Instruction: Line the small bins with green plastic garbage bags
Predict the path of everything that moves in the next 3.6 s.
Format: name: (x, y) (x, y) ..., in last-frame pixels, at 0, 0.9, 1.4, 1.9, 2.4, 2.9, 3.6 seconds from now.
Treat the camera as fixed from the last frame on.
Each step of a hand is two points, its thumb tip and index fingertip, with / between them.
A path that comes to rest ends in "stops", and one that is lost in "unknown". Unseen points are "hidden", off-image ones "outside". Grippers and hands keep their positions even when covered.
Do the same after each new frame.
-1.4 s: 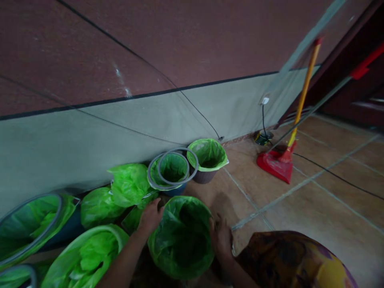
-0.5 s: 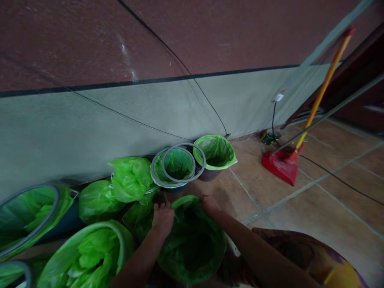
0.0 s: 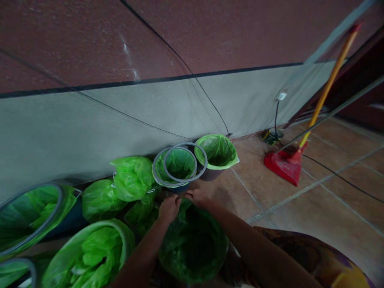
left hand: (179, 199)/(178, 199) (172, 203)/(168, 194) (172, 199)/(173, 202) (169, 210)/(170, 208) (178, 205)/(179, 195) (172, 208)/(172, 201) (175, 201)/(176, 202)
right hand: (186, 196)/(185, 197) (210, 214)/(211, 209) (192, 195)/(189, 197) (193, 203)/(192, 201) (190, 201)/(186, 195) unknown

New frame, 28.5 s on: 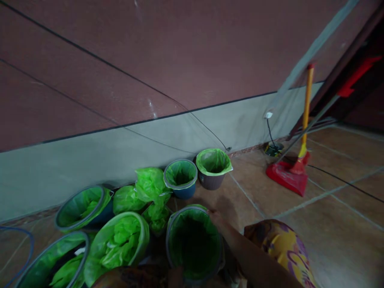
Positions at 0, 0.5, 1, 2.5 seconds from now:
blue-gray plastic bin: hidden (192, 241) (179, 262) outside
green plastic garbage bag: hidden (192, 245) outside outside
gray plastic bin rim ring: hidden (192, 246) outside outside

